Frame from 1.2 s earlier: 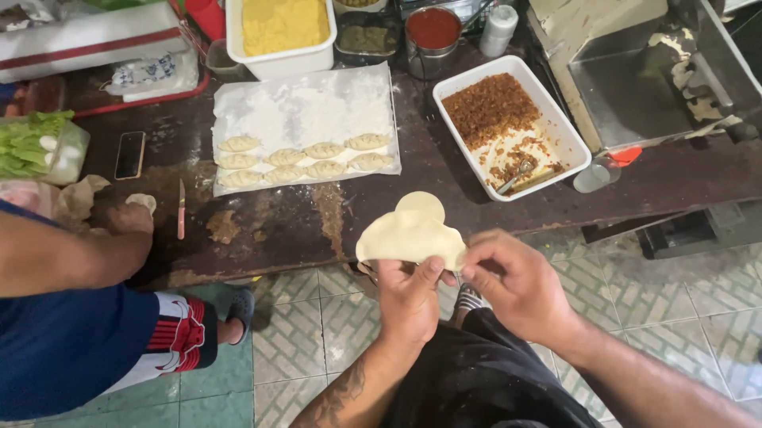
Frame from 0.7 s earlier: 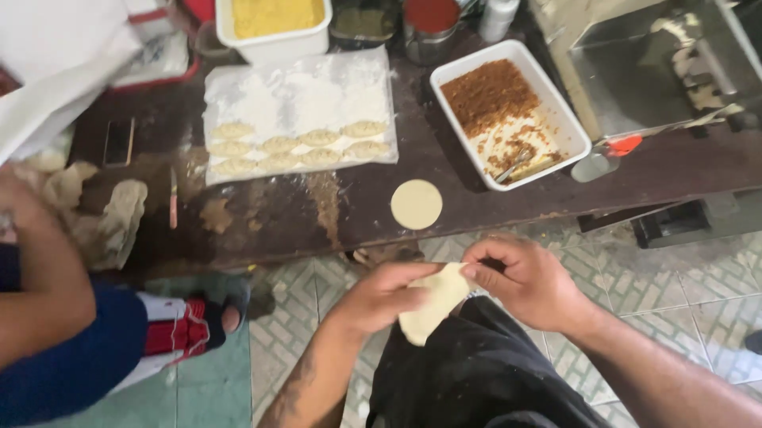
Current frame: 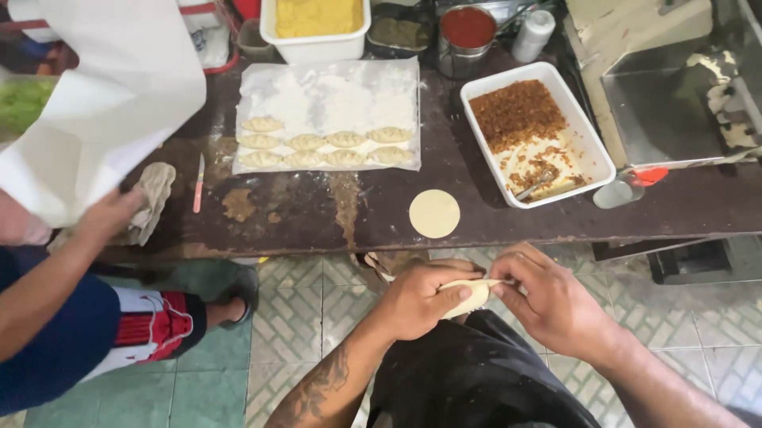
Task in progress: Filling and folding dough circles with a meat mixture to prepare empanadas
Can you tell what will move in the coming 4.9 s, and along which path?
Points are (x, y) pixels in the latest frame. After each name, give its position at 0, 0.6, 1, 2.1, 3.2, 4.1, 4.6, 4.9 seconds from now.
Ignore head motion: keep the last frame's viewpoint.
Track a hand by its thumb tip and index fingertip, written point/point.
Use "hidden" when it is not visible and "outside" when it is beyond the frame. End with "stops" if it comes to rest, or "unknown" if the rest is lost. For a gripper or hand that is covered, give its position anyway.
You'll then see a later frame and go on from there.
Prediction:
folded dough empanada: (467, 296) (451, 279) (441, 226) (309, 164) (379, 175) (342, 163) (297, 126) (312, 125)
left hand: (474, 289)/(481, 277) (461, 279)/(452, 242) (440, 209)/(445, 224) (310, 150)/(327, 160) (373, 159)/(378, 160) (329, 163)/(335, 164) (290, 132)/(293, 126) (310, 138)/(311, 135)
right hand: (493, 285)/(494, 279) (469, 270)/(465, 260) (448, 221)/(452, 220) (331, 164)/(334, 152) (378, 167)/(384, 170) (362, 169)/(363, 159) (312, 133)/(314, 133) (323, 134)/(330, 139)

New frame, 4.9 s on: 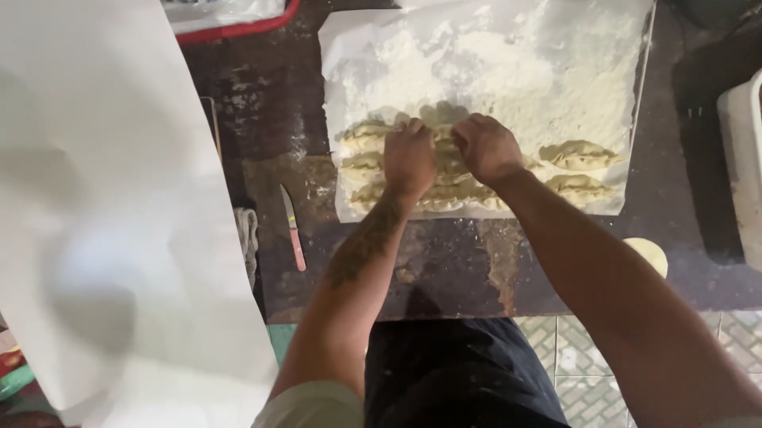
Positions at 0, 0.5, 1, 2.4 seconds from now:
long white paper sheet: (113, 226) (113, 226) (113, 226) outside
left hand: (435, 151)/(437, 145) (460, 178)/(457, 169) (314, 382)/(298, 377) outside
right hand: (456, 142)/(464, 147) (487, 231)/(492, 225) (476, 293)/(471, 260) outside

